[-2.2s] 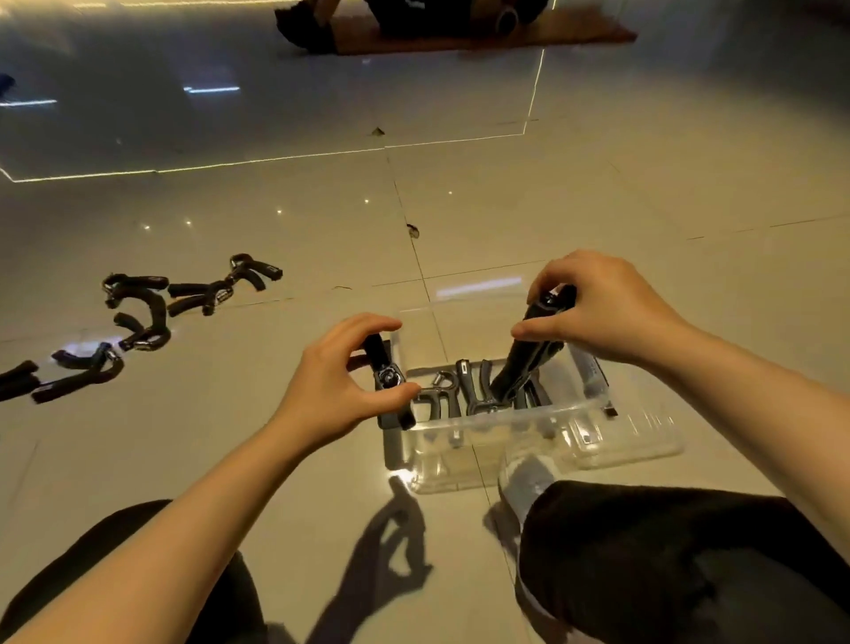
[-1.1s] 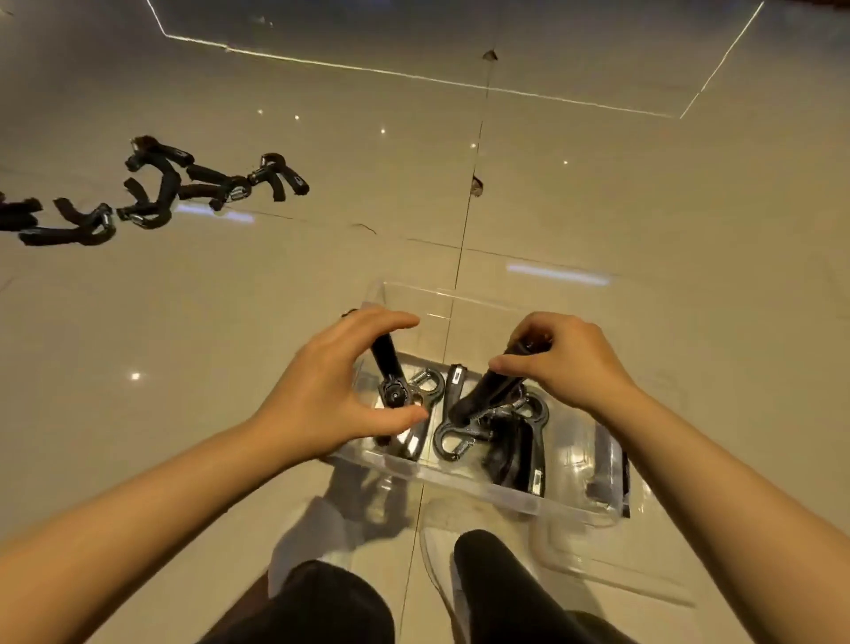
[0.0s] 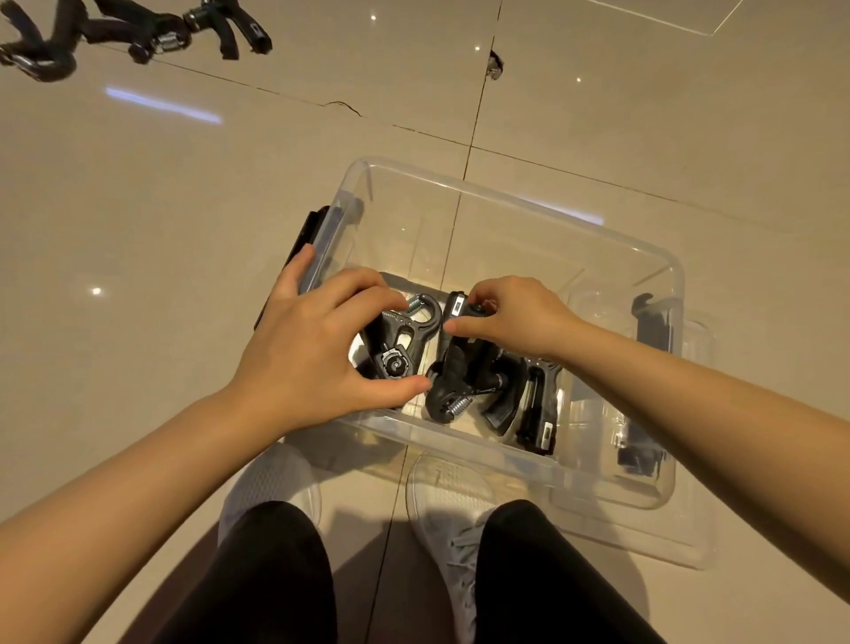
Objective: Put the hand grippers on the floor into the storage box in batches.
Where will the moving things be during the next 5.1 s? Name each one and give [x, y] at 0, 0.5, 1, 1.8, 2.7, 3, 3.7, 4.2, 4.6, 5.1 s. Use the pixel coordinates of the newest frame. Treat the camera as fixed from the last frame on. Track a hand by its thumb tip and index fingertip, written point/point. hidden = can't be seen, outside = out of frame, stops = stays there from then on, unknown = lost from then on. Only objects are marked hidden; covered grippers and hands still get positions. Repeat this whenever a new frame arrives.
black hand gripper: [385, 348] [386, 349] [385, 344] [378, 311] [388, 338] [391, 338] [395, 352] [394, 350] [394, 350] [385, 342]
left hand: [433, 376]/[406, 306] [431, 374]/[405, 310] [431, 372]/[407, 304] [408, 333]/[371, 250] [357, 346]/[356, 281] [346, 345]/[351, 283] [344, 342]/[352, 285] [342, 343]/[352, 278] [341, 338]/[349, 285] [351, 347]/[352, 269]
right hand: [440, 323]/[467, 318] [465, 358]/[458, 311] [472, 375]/[431, 339] [407, 352]/[409, 331] [438, 329]/[410, 320] [426, 327]/[409, 305] [407, 322]/[376, 300] [407, 324]/[388, 301] [400, 328]/[382, 293] [387, 307]/[373, 281]

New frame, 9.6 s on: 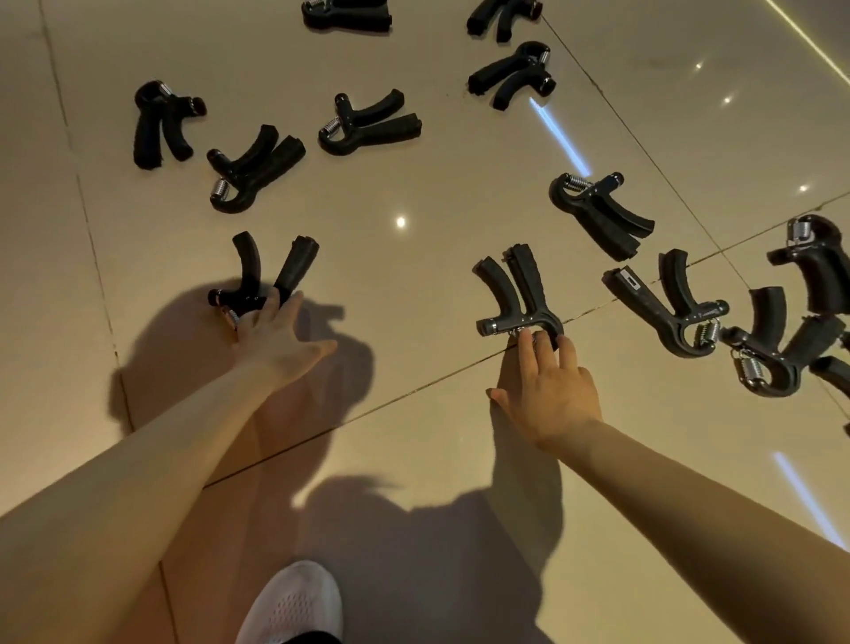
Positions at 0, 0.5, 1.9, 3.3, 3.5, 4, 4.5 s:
black hand gripper: [263, 281] [264, 352] [322, 386] hidden hidden hidden hidden
black hand gripper: [519, 300] [479, 366] [476, 362] hidden hidden hidden hidden
left hand: [333, 337]/[299, 285] [360, 406]/[322, 350] [286, 446]/[295, 341] unknown
right hand: [491, 383]/[527, 323] [460, 460]/[456, 398] [507, 402]/[489, 330] unknown

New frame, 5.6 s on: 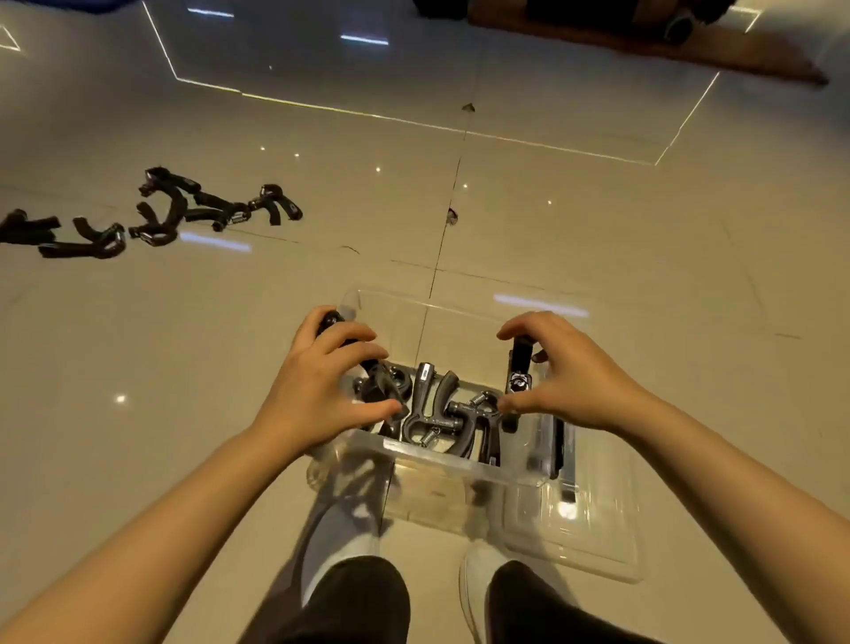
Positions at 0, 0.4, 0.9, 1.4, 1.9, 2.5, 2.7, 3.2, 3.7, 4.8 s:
black hand gripper: [367, 369] [360, 386] [358, 390] [363, 390] [363, 389] [368, 386] [370, 383] [373, 374] [410, 384] [423, 402]
black hand gripper: [518, 381] [494, 391] [456, 418] [466, 435] [472, 432] [472, 432] [473, 433] [464, 427] stops
left hand: [400, 403]/[386, 356] [394, 411]/[386, 382] [394, 415]/[384, 387] [396, 413]/[385, 385] [394, 411]/[381, 385] [393, 410]/[379, 375] [393, 408]/[379, 371] [398, 386]/[375, 356] [394, 398]/[374, 349] [393, 394]/[371, 362]
right hand: [495, 403]/[493, 333] [493, 418]/[482, 366] [488, 433]/[456, 431] [460, 447]/[446, 418] [465, 434]/[464, 401] [466, 410]/[464, 394] [468, 414]/[462, 395] [396, 402]/[400, 374] [437, 384]/[433, 395] [435, 428]/[435, 386]

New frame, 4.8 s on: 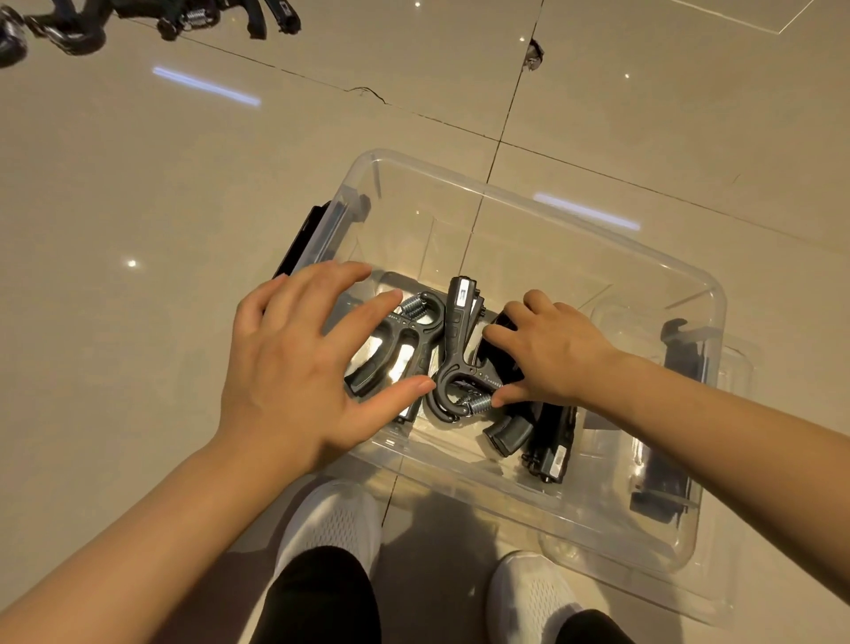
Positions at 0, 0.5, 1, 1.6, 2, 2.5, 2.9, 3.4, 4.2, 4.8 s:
black hand gripper: [175, 13] [175, 13] [175, 13] [175, 13] [175, 13] [175, 13] [175, 13] [175, 13] [178, 39] [125, 89]
black hand gripper: [266, 16] [266, 16] [266, 16] [266, 16] [266, 16] [266, 16] [266, 16] [266, 16] [278, 43] [258, 110]
left hand: [428, 371]/[392, 298] [419, 361]/[393, 298] [355, 401]/[384, 359] unknown
right hand: [481, 399]/[485, 330] [482, 417]/[472, 319] outside/[683, 436] unknown

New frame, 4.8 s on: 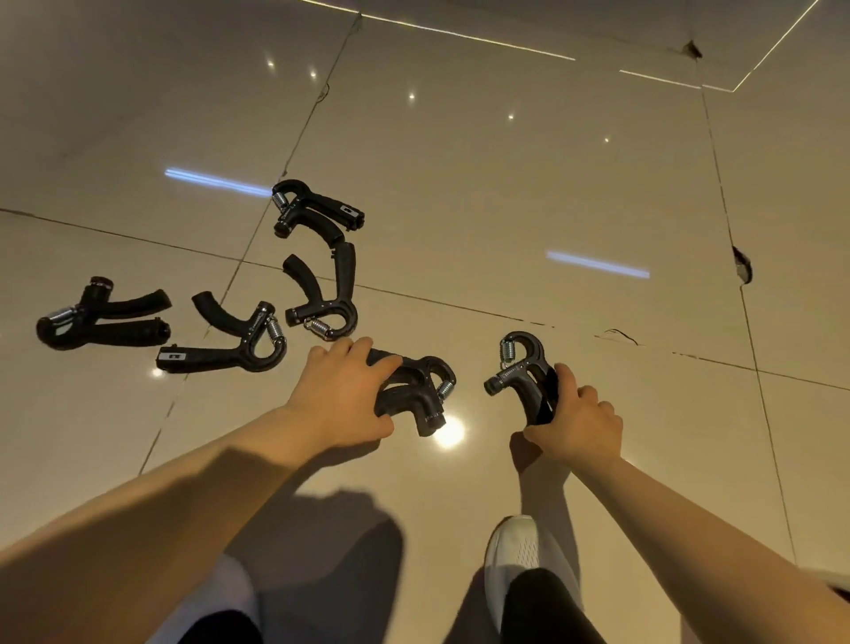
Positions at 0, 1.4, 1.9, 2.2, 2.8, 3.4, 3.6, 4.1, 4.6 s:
black hand gripper: [412, 388] outside outside outside outside stops
black hand gripper: [526, 376] outside outside outside outside outside outside outside outside
left hand: [393, 413]/[400, 351] outside outside outside outside outside outside outside outside
right hand: [526, 429]/[557, 368] outside outside outside outside outside outside outside/[836, 643] outside

